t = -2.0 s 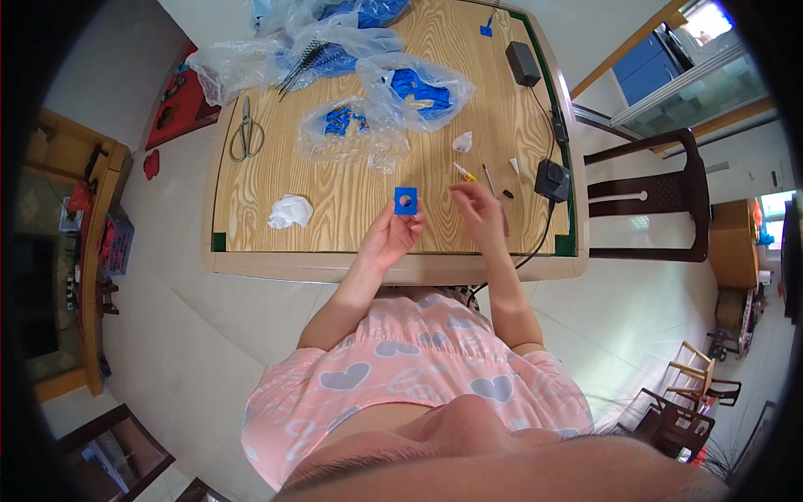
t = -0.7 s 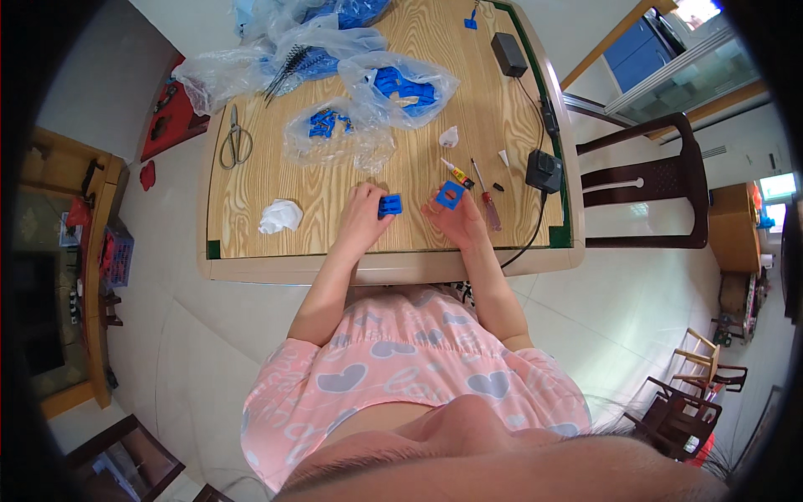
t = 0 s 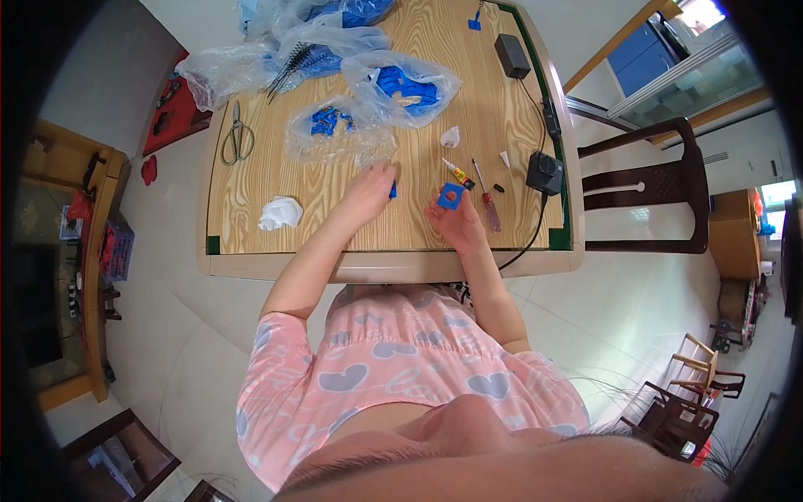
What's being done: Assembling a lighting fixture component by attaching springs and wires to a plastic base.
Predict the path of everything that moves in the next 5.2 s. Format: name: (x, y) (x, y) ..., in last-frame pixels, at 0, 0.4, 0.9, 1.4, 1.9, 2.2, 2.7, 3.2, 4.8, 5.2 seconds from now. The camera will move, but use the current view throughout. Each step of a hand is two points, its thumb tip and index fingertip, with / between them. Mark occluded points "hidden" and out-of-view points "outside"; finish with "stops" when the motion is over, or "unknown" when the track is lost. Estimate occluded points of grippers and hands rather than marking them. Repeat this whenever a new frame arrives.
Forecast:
blue square plastic cover with round hole: (450, 196) (442, 189) (403, 184) (391, 191) stops
right hand: (467, 192)/(441, 187) (459, 185)/(433, 179) (401, 198)/(401, 177) (390, 205)/(392, 182) stops

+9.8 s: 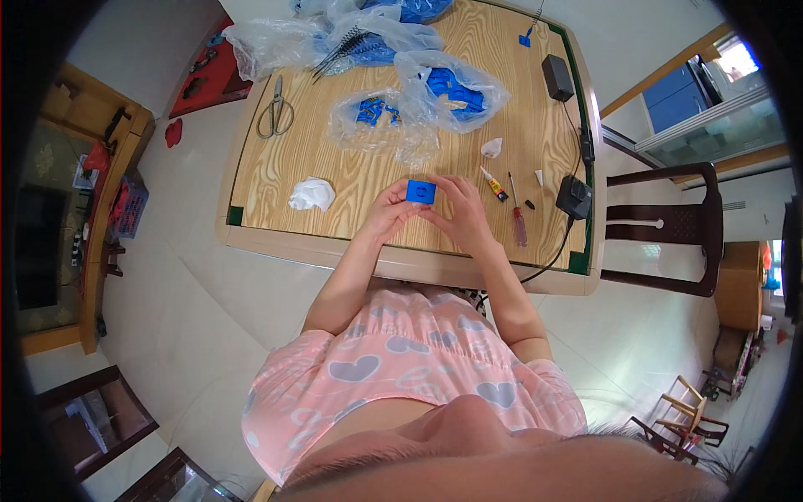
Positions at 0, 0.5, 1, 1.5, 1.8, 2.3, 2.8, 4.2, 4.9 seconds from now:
blue square plastic cover with round hole: (420, 192) (427, 192) (453, 168) stops
blue ribbed plastic base: (420, 193) (427, 194) (453, 170) stops
left hand: (414, 203)/(419, 186) (418, 201)/(424, 182) (409, 193)/(410, 181) (184, 438)/(223, 469) (222, 449)/(270, 472) (389, 325)/(408, 328) (385, 193)/(384, 188) (322, 76)/(319, 76) (330, 85)/(327, 80)
right hand: (423, 212)/(431, 176) (430, 206)/(440, 184) (446, 182)/(467, 170) (465, 197)/(478, 186) (465, 196)/(477, 187) (470, 197)/(479, 190) (468, 199)/(476, 194) stops

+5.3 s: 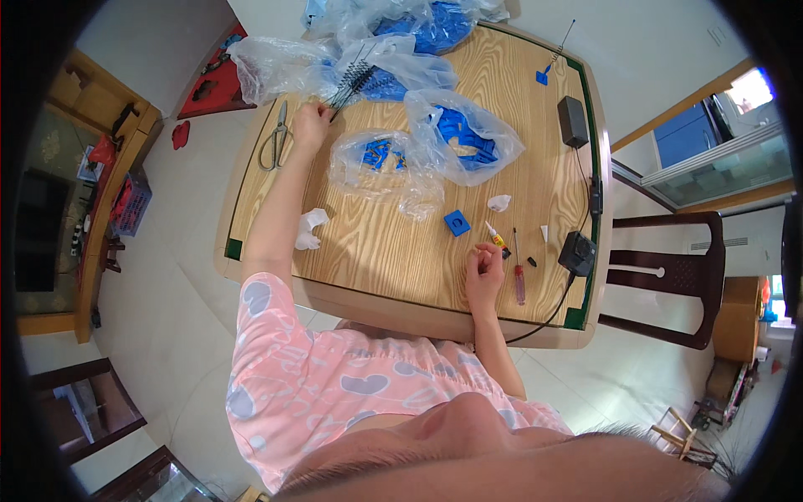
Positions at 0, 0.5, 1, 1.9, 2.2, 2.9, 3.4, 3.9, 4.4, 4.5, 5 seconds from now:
black coiled spring wire: hidden (400, 206) (438, 244) (488, 246) (461, 241) (453, 245) (481, 248) (502, 259) (490, 239) (490, 238) (497, 221)
tiny blue plastic cap: hidden hidden hidden (389, 165) (415, 247) (418, 255) (440, 252) (449, 250) (434, 247) (434, 247) (440, 242)
small blue plastic sleeve: hidden hidden hidden hidden hidden hidden hidden (417, 235) (425, 246) (427, 247) (432, 242)
left hand: (331, 110)/(328, 111) (383, 227)/(385, 228) (412, 286)/(414, 290) (391, 181)/(393, 172) (413, 252)/(415, 244) (419, 258)/(417, 243) (388, 157)/(382, 154) (403, 228)/(405, 221) (410, 247)/(411, 241) (412, 249)/(416, 241) (424, 250)/(427, 239)
right hand: (473, 252)/(478, 248) (467, 241)/(472, 236) (451, 217)/(449, 211) (457, 258)/(463, 254) (432, 248)/(436, 241) (424, 253)/(427, 247) (447, 254)/(448, 248) (453, 253)/(456, 246) (439, 247)/(441, 240) (440, 247)/(442, 240) (448, 240)/(447, 233)

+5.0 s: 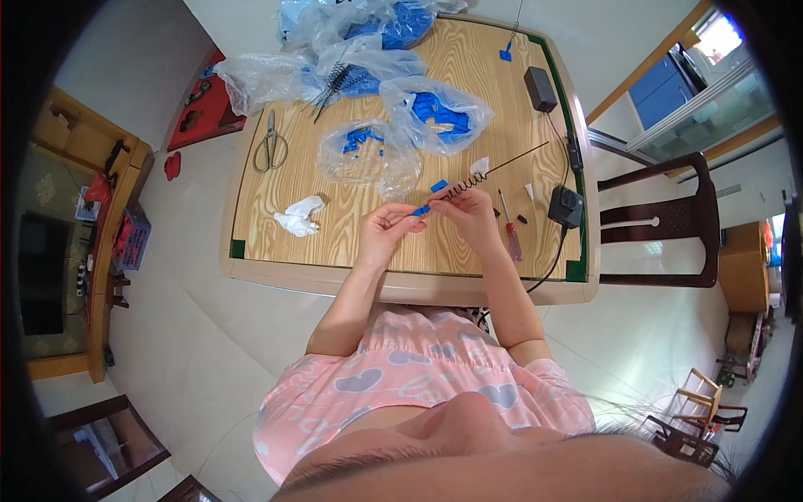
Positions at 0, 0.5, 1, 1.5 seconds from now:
black coiled spring wire: (476, 179) (467, 161) (471, 158) (461, 139)
tiny blue plastic cap: (427, 208) (424, 199) (427, 198) (423, 190)
right hand: (433, 204)/(431, 198) (430, 196)/(427, 193) (431, 196)/(427, 191) (427, 187)/(425, 181)

